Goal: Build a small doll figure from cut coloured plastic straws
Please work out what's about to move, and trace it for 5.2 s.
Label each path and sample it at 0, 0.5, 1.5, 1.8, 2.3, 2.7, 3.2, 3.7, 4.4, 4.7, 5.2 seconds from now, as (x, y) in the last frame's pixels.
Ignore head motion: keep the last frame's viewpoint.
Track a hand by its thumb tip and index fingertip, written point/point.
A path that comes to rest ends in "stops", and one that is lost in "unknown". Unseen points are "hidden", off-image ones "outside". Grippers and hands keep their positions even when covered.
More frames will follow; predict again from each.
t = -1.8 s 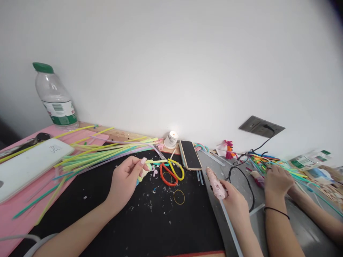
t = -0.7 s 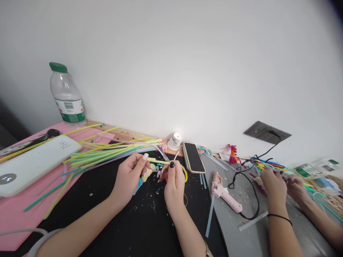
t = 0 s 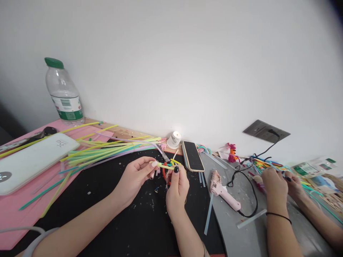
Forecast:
light green pipe cleaner piece: (165, 166) (164, 167) (162, 165) (162, 166) (166, 176) (165, 189) (163, 190) (163, 191) (163, 194) (162, 192) (164, 172)
left hand: (158, 161)/(158, 162) (158, 163)/(157, 170) (158, 162)/(157, 163) (158, 163)/(158, 165) (162, 173)/(161, 179) (165, 187)/(164, 192) (163, 191)/(162, 196) (163, 192)/(160, 198) (161, 193)/(159, 196) (162, 191)/(158, 194) (165, 178)/(159, 172)
right hand: (175, 170)/(168, 178) (175, 169)/(168, 179) (174, 168)/(167, 178) (175, 168)/(168, 178) (176, 167)/(176, 180) (168, 173)/(175, 185) (164, 177)/(173, 188) (162, 179)/(171, 190) (160, 182)/(170, 190) (162, 181)/(171, 188) (169, 170)/(170, 177)

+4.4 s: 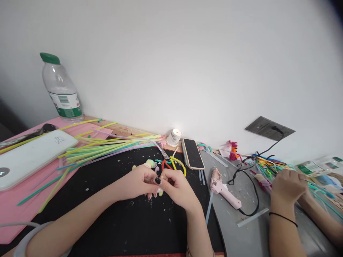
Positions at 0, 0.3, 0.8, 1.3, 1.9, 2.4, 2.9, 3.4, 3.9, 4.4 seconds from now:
light green pipe cleaner piece: (160, 191) (160, 190) (162, 169) (161, 168) (161, 169) (161, 170) (162, 170) (160, 170) (159, 169) (155, 158)
left hand: (159, 191)/(157, 193) (160, 188)/(156, 192) (163, 175)/(157, 169) (162, 171)/(161, 166) (161, 171)/(161, 173) (159, 170)/(160, 175) (157, 170)/(159, 175) (156, 170)/(160, 174) (159, 171)/(161, 169) (153, 160)/(152, 162)
right hand: (158, 179)/(168, 187) (161, 179)/(169, 185) (168, 167)/(169, 174) (169, 168)/(168, 171) (166, 170)/(164, 171) (166, 170)/(164, 172) (164, 172)/(164, 169) (165, 170)/(163, 171) (164, 170)/(162, 171) (170, 173)/(171, 160)

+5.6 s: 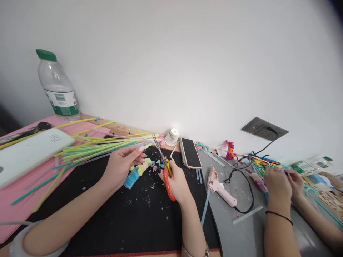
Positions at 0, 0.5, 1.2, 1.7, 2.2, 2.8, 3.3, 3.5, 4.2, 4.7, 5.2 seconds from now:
light green pipe cleaner piece: (146, 146) (150, 150) (150, 151) (149, 150) (149, 151) (149, 151) (154, 161) (157, 165) (158, 170) (158, 167) (158, 166)
red and yellow handled scissors: (165, 163) (162, 169) (162, 169) (162, 169) (161, 169) (164, 167) (167, 162) (166, 164) (164, 160) stops
left hand: (144, 148)/(144, 151) (148, 152)/(147, 156) (148, 152)/(147, 156) (147, 151)/(147, 156) (148, 151)/(147, 157) (149, 151)/(148, 157) (154, 163)/(155, 163) (155, 167)/(157, 166) (157, 169)/(157, 175) (156, 167)/(159, 172) (154, 166)/(157, 169)
right hand: (160, 172)/(167, 174) (156, 176)/(168, 179) (158, 176)/(168, 182) (156, 179)/(165, 179) (157, 177)/(166, 179) (158, 173)/(169, 180) (169, 170)/(170, 164) (174, 164)/(170, 161) (162, 167)/(159, 176) (164, 167)/(160, 172) (164, 168)/(159, 167)

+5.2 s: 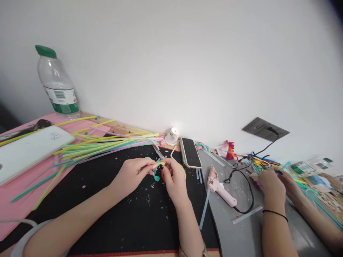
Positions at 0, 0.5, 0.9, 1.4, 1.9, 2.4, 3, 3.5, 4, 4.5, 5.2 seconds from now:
light green pipe cleaner piece: (158, 165) (157, 165) (157, 165) (157, 164) (157, 163) (158, 163) (157, 164) (158, 162) (159, 159) (156, 164) (149, 154)
left hand: (154, 165)/(158, 168) (153, 165)/(157, 168) (153, 165)/(155, 171) (153, 165)/(152, 172) (153, 164)/(155, 169) (154, 165)/(154, 170) (154, 165)/(157, 167) (152, 163)/(157, 165) (153, 162)/(157, 155) (157, 163)/(157, 156) (153, 155)/(149, 154)
right hand: (164, 167)/(159, 166) (163, 167)/(157, 165) (162, 167)/(156, 166) (162, 166)/(156, 168) (163, 166)/(156, 168) (162, 166)/(155, 164) (162, 167)/(154, 168) (164, 166)/(156, 165) (167, 165)/(160, 160) (164, 166)/(155, 156) (164, 166)/(162, 158)

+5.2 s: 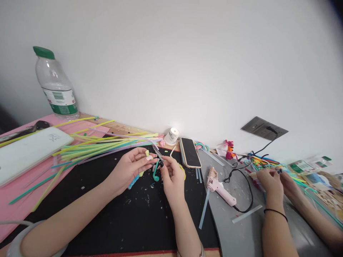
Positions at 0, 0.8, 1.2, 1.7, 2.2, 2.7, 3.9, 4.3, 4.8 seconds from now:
light green pipe cleaner piece: (148, 154) (156, 167) (167, 162) (154, 163) (146, 153) (148, 156) (146, 149) stops
short cream pipe cleaner piece: (172, 152) (172, 152) (172, 152) (172, 152) (173, 150) (171, 147) (160, 151) (162, 145) (155, 152)
left hand: (152, 155)/(148, 154) (160, 171)/(153, 169) (151, 155)/(149, 156) (154, 161)/(154, 160) (148, 151)/(145, 151) (150, 154)/(148, 153) (146, 151)/(145, 148) stops
right hand: (163, 166)/(161, 158) (159, 165)/(158, 178) (171, 162)/(170, 173) (160, 161)/(156, 172) (175, 154)/(173, 154) (176, 150)/(171, 147) (165, 155)/(162, 152) (165, 152)/(157, 153) (162, 155)/(154, 149)

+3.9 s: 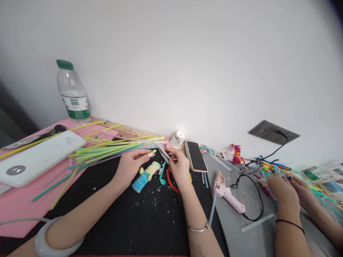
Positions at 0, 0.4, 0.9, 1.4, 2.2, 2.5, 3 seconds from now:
light green pipe cleaner piece: (153, 152) (153, 151) (155, 152) (157, 153) (155, 152) (157, 160) (159, 161)
short cream pipe cleaner piece: (167, 155) (168, 149) (162, 155) (160, 156) (168, 153) (171, 151) (171, 151)
left hand: (153, 154)/(152, 152) (152, 152)/(151, 151) (152, 153)/(153, 152) (155, 154)/(155, 154) (154, 153)/(154, 152) (158, 159)/(158, 159) (158, 161)/(158, 159)
right hand: (171, 158)/(168, 155) (171, 156)/(164, 157) (168, 158)/(160, 153) (164, 158)/(159, 163) (174, 155)/(171, 148) (161, 159)/(161, 167) (166, 157)/(169, 167)

